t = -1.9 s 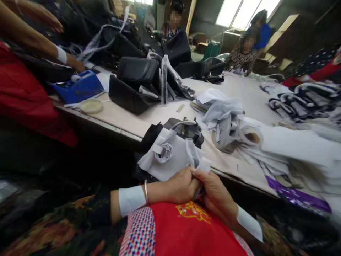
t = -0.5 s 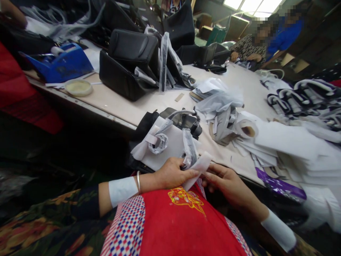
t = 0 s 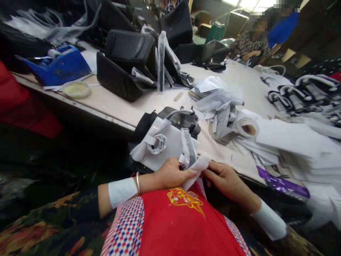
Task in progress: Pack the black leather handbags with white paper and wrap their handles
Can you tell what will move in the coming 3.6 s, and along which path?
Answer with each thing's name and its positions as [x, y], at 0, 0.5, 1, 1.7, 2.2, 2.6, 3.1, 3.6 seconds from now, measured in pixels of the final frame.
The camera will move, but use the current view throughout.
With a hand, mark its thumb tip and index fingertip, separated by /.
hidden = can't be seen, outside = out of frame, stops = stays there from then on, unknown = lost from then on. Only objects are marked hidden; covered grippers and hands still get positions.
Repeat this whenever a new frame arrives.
black leather handbag: [163, 138] [163, 138] [158, 138] [157, 137] stops
white foam wrapping sheet: [169, 147] [169, 147] [162, 147] [162, 145] [161, 146] [159, 145] stops
left hand: [197, 173]/[195, 175] [194, 172]/[191, 175] [191, 167]/[180, 175] [185, 164]/[180, 172] [186, 163]/[180, 173] [184, 164]/[177, 174] [184, 165]/[179, 173] [186, 160]/[184, 168]
right hand: [201, 173]/[196, 173] [201, 168]/[195, 147] [190, 162]/[182, 152] [196, 154]/[190, 143] [198, 163]/[192, 164] [180, 165]/[187, 167] [174, 159]/[180, 162] [172, 157]/[175, 159]

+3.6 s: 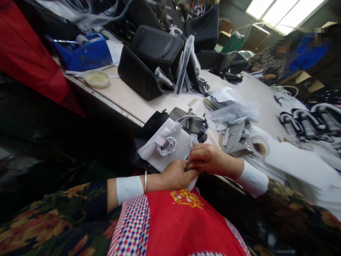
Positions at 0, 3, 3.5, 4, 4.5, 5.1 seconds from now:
black leather handbag: [169, 139] [167, 137] [169, 139] [176, 135] [182, 139] [179, 137]
white foam wrapping sheet: [173, 147] [171, 147] [175, 148] [177, 148] [183, 150] [181, 149]
left hand: [199, 171]/[194, 177] [194, 170]/[192, 177] [194, 172]/[193, 178] [198, 168]/[192, 176] [209, 168]/[198, 173] [202, 166]/[195, 174]
right hand: [188, 166]/[190, 168] [186, 167]/[189, 170] [198, 175]/[191, 168] [257, 154]/[261, 146] [251, 141]/[252, 145] [245, 156]/[243, 158]

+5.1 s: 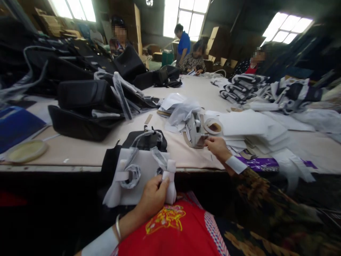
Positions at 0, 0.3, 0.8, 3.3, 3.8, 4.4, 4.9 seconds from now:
black leather handbag: [136, 165] [136, 165] [135, 168] [142, 175] [148, 188] [174, 185] [169, 155]
white foam wrapping sheet: [144, 175] [143, 175] [144, 175] [147, 182] [100, 138] hidden hidden
left hand: [169, 178]/[169, 188] [168, 179]/[170, 188] [168, 180]/[169, 187] [112, 186]/[108, 174] [98, 173]/[123, 165] [116, 176]/[116, 181] [167, 141]/[168, 138]
right hand: [205, 143]/[205, 146] [185, 165]/[186, 169] [166, 176]/[175, 183] unknown

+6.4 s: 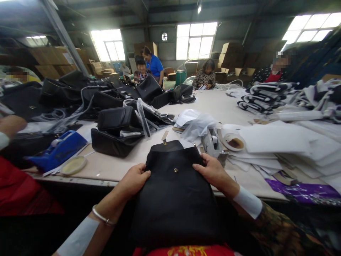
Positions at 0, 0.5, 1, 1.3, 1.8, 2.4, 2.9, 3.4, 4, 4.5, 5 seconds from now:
black leather handbag: [175, 192] [177, 192] [175, 197] [175, 196] [180, 208] [208, 222] [182, 215] [184, 212] [183, 204] stops
left hand: [153, 172]/[153, 173] [153, 173]/[152, 173] [147, 190]/[140, 177] [173, 182]/[175, 164] [163, 177]/[149, 163] [182, 210]/[178, 191] [160, 205]/[154, 207] [196, 195]/[190, 173] [195, 169]/[187, 170] [186, 164]/[181, 168] [188, 171]/[187, 164]
right hand: [193, 165]/[193, 160] [193, 165]/[193, 163] [189, 166]/[189, 164] [189, 167]/[189, 163] [195, 176]/[194, 170] [221, 193]/[217, 192] [200, 187]/[201, 184] [203, 193]/[202, 184] [201, 202]/[201, 194] [206, 212]/[207, 210] [194, 182]/[200, 185]

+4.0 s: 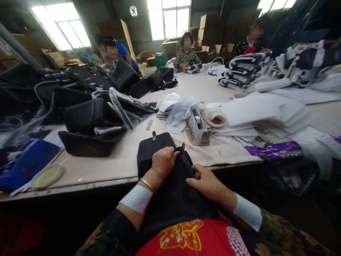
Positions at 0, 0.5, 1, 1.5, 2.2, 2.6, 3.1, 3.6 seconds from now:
black leather handbag: [172, 186] [171, 186] [171, 187] [163, 189] [164, 189] [162, 179] [161, 173] [158, 169]
white tissue paper sheet: [182, 112] [182, 112] [182, 112] [182, 112] [182, 112] [182, 112] [176, 116] [175, 118]
left hand: [180, 152]/[173, 154] [172, 149]/[168, 154] [173, 156]/[172, 149] [171, 170]/[166, 153] [169, 173]/[166, 157] [167, 173]/[166, 157] stops
right hand: [188, 180]/[188, 173] [192, 189]/[194, 186] [181, 164]/[186, 166] [165, 175]/[165, 156] [167, 175]/[167, 156] [177, 140]/[174, 137] [175, 111]/[178, 109] [172, 111]/[174, 109]

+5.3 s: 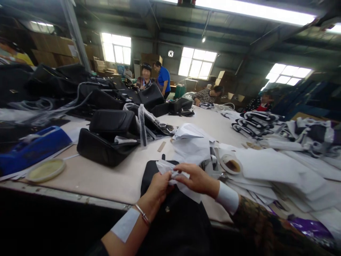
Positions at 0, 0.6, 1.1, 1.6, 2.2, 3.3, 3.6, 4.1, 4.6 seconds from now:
white tissue paper sheet: [180, 181] [183, 181] [183, 181] [182, 181] [182, 190] [171, 194] [174, 197] [167, 201] [165, 198]
left hand: [175, 169]/[173, 171] [175, 175]/[174, 180] [176, 176]/[175, 180] [175, 176]/[175, 179] [172, 178]/[172, 168] [176, 196]/[178, 196] [179, 203]/[177, 182] [160, 216]/[154, 187] [181, 202]/[180, 183]
right hand: [177, 176]/[174, 168] [187, 156]/[188, 153] [193, 144]/[195, 141] unknown

